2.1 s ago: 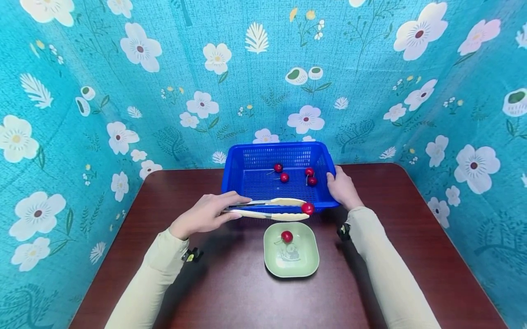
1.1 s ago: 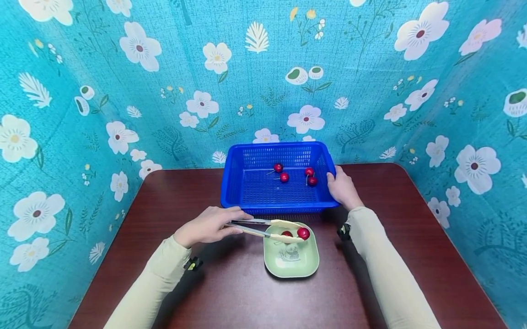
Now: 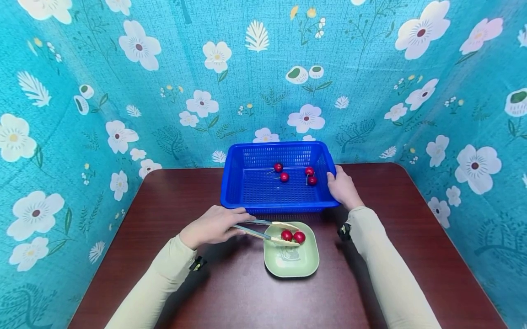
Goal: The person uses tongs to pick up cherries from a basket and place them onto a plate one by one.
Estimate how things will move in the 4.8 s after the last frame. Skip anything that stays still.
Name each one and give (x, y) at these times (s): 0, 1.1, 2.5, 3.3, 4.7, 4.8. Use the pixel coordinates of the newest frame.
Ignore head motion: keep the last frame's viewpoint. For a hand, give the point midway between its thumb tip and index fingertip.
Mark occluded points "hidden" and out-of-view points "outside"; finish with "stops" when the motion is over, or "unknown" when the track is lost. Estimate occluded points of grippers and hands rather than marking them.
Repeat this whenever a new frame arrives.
metal tongs with cream tips: (264, 229) (264, 220) (276, 161) (283, 165) (288, 177) (288, 177)
left hand: (254, 229) (252, 219) (266, 163) (276, 163) (283, 175) (284, 175)

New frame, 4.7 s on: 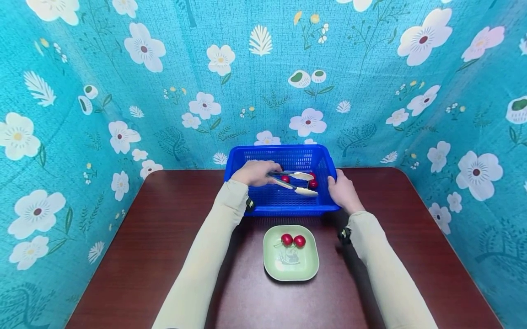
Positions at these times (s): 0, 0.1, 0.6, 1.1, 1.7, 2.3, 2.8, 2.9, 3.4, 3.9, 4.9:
metal tongs with cream tips: (289, 180) (289, 180) (290, 182) (290, 182) (290, 178) (283, 176) (277, 175) (275, 176) (271, 184) (268, 194) (263, 182)
red cherry: (313, 184) (313, 184) (313, 188) (314, 187) (316, 181) (313, 179) (309, 175) (308, 176) (308, 184) (301, 186) (288, 189)
left hand: (284, 177) (285, 178) (284, 179) (284, 179) (282, 176) (274, 176) (263, 175) (262, 176) (257, 186) (253, 195) (256, 180)

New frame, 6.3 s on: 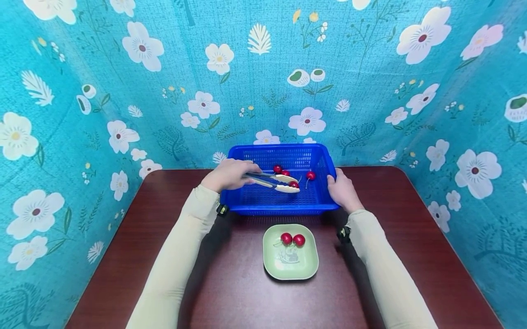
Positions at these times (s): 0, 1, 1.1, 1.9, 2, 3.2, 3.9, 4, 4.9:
metal tongs with cream tips: (272, 181) (269, 181) (269, 181) (267, 195) (267, 198) (273, 237) (275, 240) (275, 240) (272, 228)
red cherry: (293, 186) (299, 180) (300, 181) (302, 194) (303, 198) (305, 245) (304, 250) stops
left hand: (262, 178) (256, 182) (255, 183) (251, 197) (251, 200) (259, 234) (262, 236) (262, 237) (259, 226)

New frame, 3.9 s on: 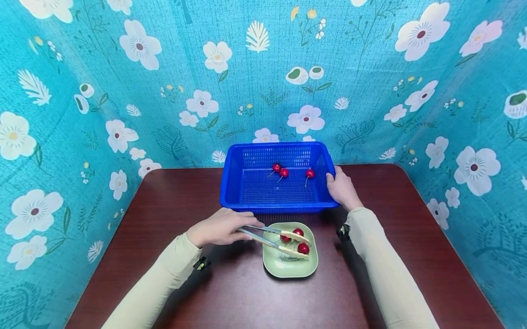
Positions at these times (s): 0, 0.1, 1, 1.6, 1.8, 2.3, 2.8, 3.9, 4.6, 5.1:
metal tongs with cream tips: (274, 239) (274, 239) (271, 226) (270, 193) (272, 190) (278, 168) (281, 156) (285, 170) (291, 175) (291, 175)
left hand: (262, 235) (262, 235) (258, 224) (256, 195) (259, 191) (265, 170) (270, 156) (280, 168) (285, 171) (285, 173)

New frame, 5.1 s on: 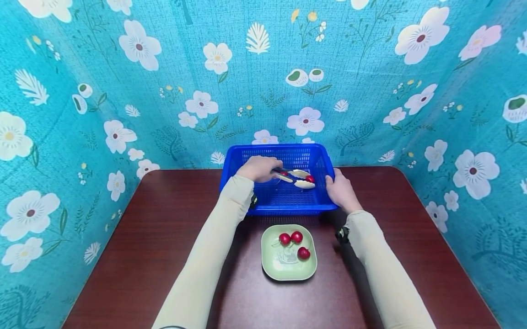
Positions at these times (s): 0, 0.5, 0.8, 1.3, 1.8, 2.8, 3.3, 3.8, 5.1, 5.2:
metal tongs with cream tips: (291, 177) (290, 176) (290, 176) (289, 174) (287, 171) (276, 174) (272, 179) (269, 183) (265, 209) (264, 212)
red cherry: (310, 179) (308, 178) (309, 178) (309, 175) (310, 171) (300, 173) (297, 177) (298, 182) (297, 210) (296, 214)
left hand: (284, 175) (283, 174) (283, 174) (282, 172) (278, 171) (266, 175) (259, 179) (256, 184) (248, 209) (248, 212)

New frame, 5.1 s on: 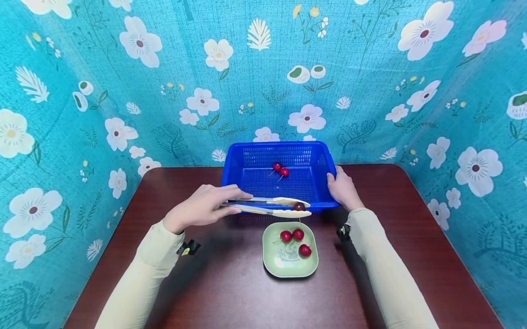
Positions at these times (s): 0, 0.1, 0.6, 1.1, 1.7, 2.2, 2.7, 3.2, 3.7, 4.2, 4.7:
metal tongs with cream tips: (267, 207) (266, 209) (265, 228) (265, 238) (264, 239) (261, 239) (261, 234) (263, 231) (265, 217) (264, 189) (267, 172)
red cherry: (299, 207) (298, 211) (297, 232) (294, 246) (292, 249) stops
left hand: (249, 207) (249, 210) (251, 226) (252, 237) (252, 237) (249, 236) (248, 231) (250, 227) (251, 217) (250, 193) (253, 177)

